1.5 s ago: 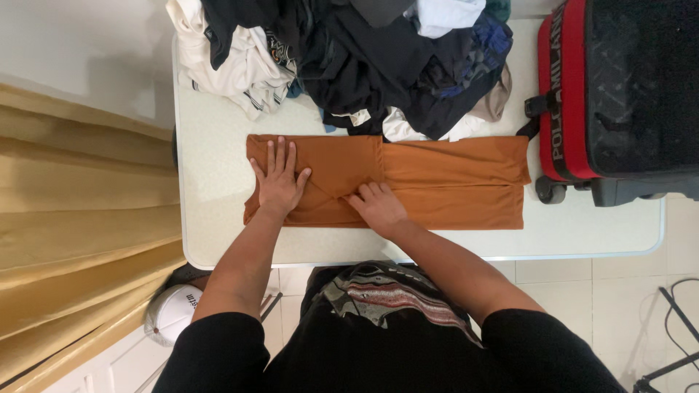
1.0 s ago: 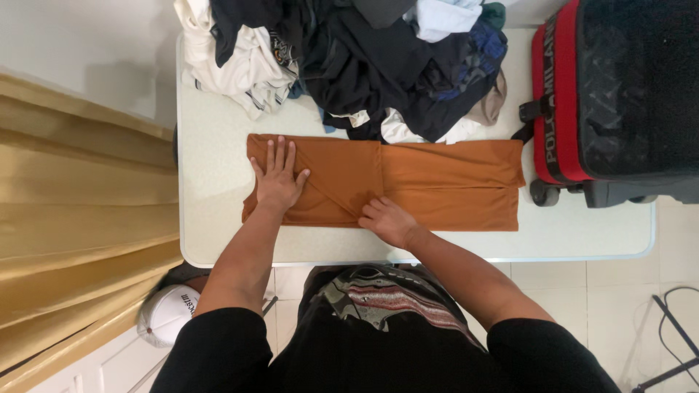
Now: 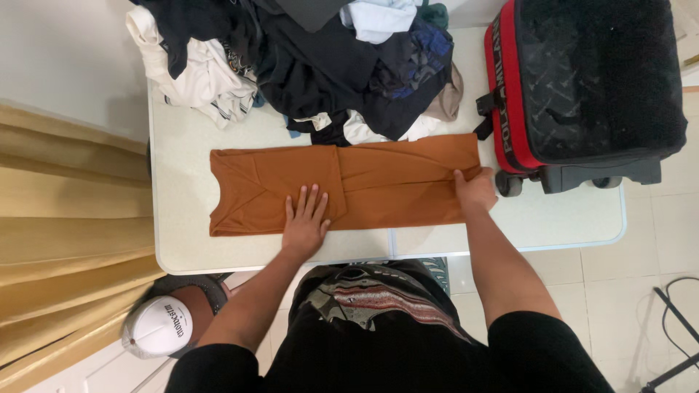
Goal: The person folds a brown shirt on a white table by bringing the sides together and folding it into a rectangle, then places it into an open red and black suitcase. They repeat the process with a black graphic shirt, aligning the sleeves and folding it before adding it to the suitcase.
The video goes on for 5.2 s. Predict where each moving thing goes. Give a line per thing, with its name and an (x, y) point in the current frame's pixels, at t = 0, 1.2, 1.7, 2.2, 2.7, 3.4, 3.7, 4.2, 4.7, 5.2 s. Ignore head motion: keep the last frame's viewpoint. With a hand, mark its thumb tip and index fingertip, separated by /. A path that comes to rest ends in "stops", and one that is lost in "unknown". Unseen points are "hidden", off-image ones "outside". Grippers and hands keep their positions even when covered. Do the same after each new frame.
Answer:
brown shirt: (345, 187) (400, 194) (363, 195) (329, 204) (332, 206) (334, 205) (335, 202) (338, 203) (336, 197) (342, 193)
left hand: (325, 217)/(320, 189) (389, 238)/(381, 209) (341, 219)/(328, 201) (272, 228)/(285, 223) (291, 221)/(269, 214) (274, 208)/(264, 193) (275, 178)/(273, 168) (283, 168)/(281, 162) (327, 229)/(307, 200) (337, 222)/(321, 193)
right hand: (456, 175)/(487, 169) (510, 150)/(490, 140) (412, 158)/(407, 146) (291, 224)/(298, 179) (375, 219)/(378, 198) (392, 248)/(388, 234) (393, 252)/(388, 238) (393, 252)/(390, 237) (390, 162)/(392, 147) (389, 169)/(397, 145)

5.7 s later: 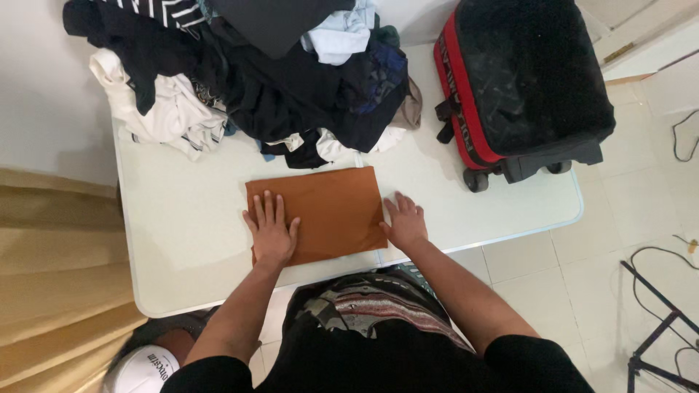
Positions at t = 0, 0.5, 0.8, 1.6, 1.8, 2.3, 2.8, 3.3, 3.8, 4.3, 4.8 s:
brown shirt: (317, 216) (324, 216) (331, 213) (347, 202) (340, 206) (312, 219) (315, 219) (318, 226) (324, 223) (330, 221) (343, 224)
left hand: (298, 219)/(280, 196) (336, 226)/(320, 200) (364, 221)/(344, 195) (359, 236)/(342, 206) (344, 244)/(333, 220) (283, 214)/(302, 214) (295, 215)/(288, 201) (292, 216)/(275, 206) (298, 206)/(295, 185) (315, 209)/(319, 184) (317, 216)/(319, 182)
right hand: (381, 223)/(387, 196) (380, 215)/(387, 214) (391, 208)/(393, 207) (407, 203)/(404, 192) (397, 204)/(393, 191) (315, 243)/(310, 215) (334, 256)/(332, 229) (347, 247)/(356, 237) (364, 242)/(370, 239) (369, 229)/(379, 222) (369, 218)/(383, 208)

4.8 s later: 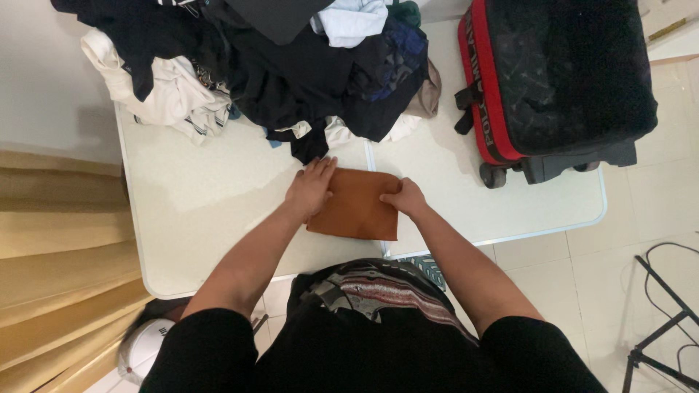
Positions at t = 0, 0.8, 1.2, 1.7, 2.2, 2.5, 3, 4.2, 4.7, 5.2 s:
brown shirt: (355, 203) (384, 159) (379, 181) (377, 181) (382, 189) (390, 198) (465, 156) outside outside (559, 9)
left hand: (329, 195)/(332, 160) (348, 190)/(355, 180) (354, 215)/(356, 200) (328, 176)/(315, 164) (362, 199)/(355, 195) (363, 210)/(353, 198) (418, 179)/(404, 154) (556, 20)/outside (431, 164)/(423, 142) (388, 102)/(384, 75)
right hand: (382, 198)/(397, 188) (437, 183)/(432, 170) (427, 204)/(427, 191) (418, 178)/(437, 168) (409, 194)/(419, 184) (417, 202)/(414, 197) (491, 162)/(478, 138) (606, 10)/outside (485, 49)/(492, 9) (503, 10)/(499, 5)

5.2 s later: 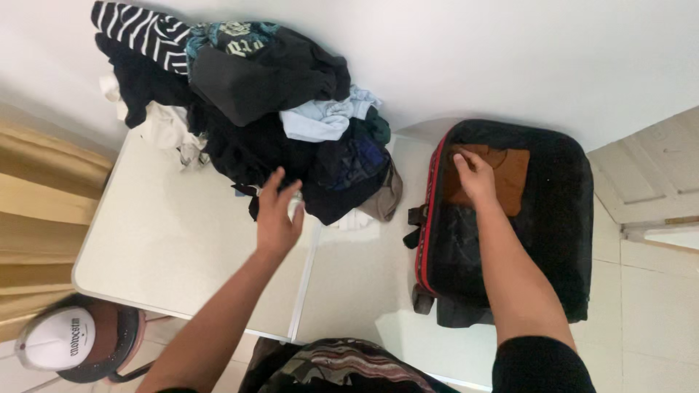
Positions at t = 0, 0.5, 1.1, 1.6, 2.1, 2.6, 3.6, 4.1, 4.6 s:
brown shirt: (489, 178) (431, 192) stops
black graphic T-shirt: (262, 72) (277, 61) (384, 142) (313, 185) (290, 166) (310, 226) (295, 183) (304, 228) (299, 243)
left hand: (301, 204)/(298, 183) (215, 52)/(211, 37) (48, 18)/(87, 41) (73, 76)/(112, 69) (66, 112)/(83, 120) (6, 112)/(32, 136) (29, 132)/(33, 119) (226, 252)/(232, 234) (259, 285)/(268, 275)
right hand: (457, 158)/(460, 151) (354, 266)/(359, 251) (261, 255)/(328, 219) (357, 227)/(371, 224) (383, 242)/(389, 245) (426, 254)/(423, 258) (427, 322)/(422, 273) (358, 264)/(349, 263) (273, 296)/(264, 270)

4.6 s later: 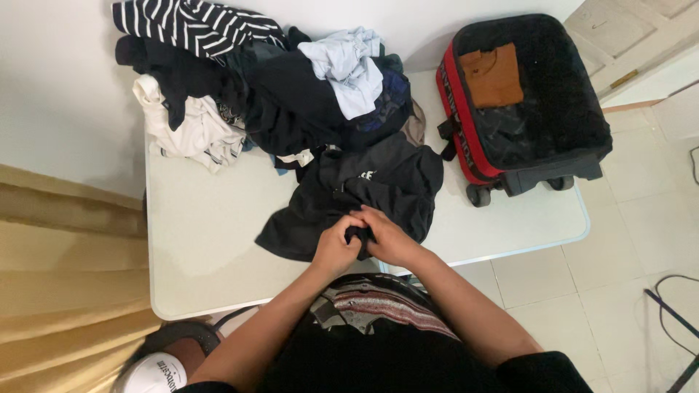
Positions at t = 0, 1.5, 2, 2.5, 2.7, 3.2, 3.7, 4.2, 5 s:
black graphic T-shirt: (358, 202) (277, 239) (346, 230) (348, 240) (347, 239) (343, 239) (336, 242) (329, 239) (329, 227)
left hand: (356, 236)/(359, 223) outside (252, 221)/(248, 224) (248, 225)/(243, 220) (239, 227)/(247, 234) (238, 232)/(239, 227) (236, 233)/(238, 235) (246, 239)/(247, 239) (201, 184)/(199, 182)
right hand: (370, 242)/(356, 219) (515, 194)/(521, 182) (451, 228)/(468, 215) (460, 208)/(466, 210) (448, 217)/(461, 217) (449, 213)/(449, 212) (424, 224)/(429, 226) (414, 223)/(414, 222) (484, 154)/(489, 153)

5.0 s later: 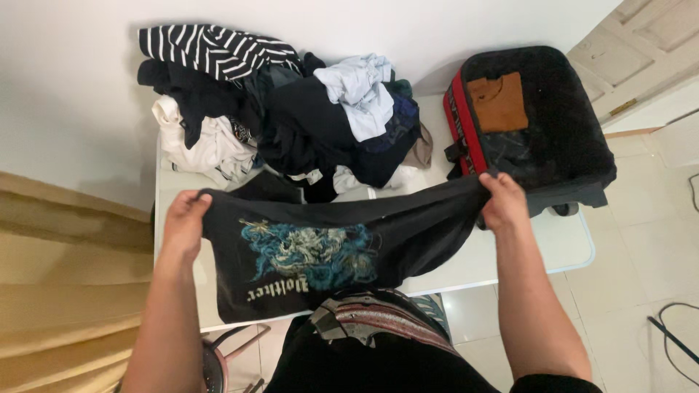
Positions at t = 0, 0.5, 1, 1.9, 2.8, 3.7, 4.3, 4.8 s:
black graphic T-shirt: (333, 242) (323, 244) (333, 224) (333, 221) (312, 216) (323, 153) (328, 162) (325, 158)
left hand: (207, 197)/(206, 195) (224, 238)/(231, 239) (156, 195)/(170, 188) (144, 195)/(156, 192) (138, 186)/(143, 177) (49, 103)/(32, 87) (73, 109)/(61, 102) (41, 100)/(21, 92)
right hand: (486, 175)/(491, 174) (419, 240)/(410, 243) (515, 172)/(508, 169) (515, 148)/(506, 149) (468, 162)/(469, 149) (587, 69)/(595, 59) (586, 75)/(594, 64) (605, 75)/(615, 61)

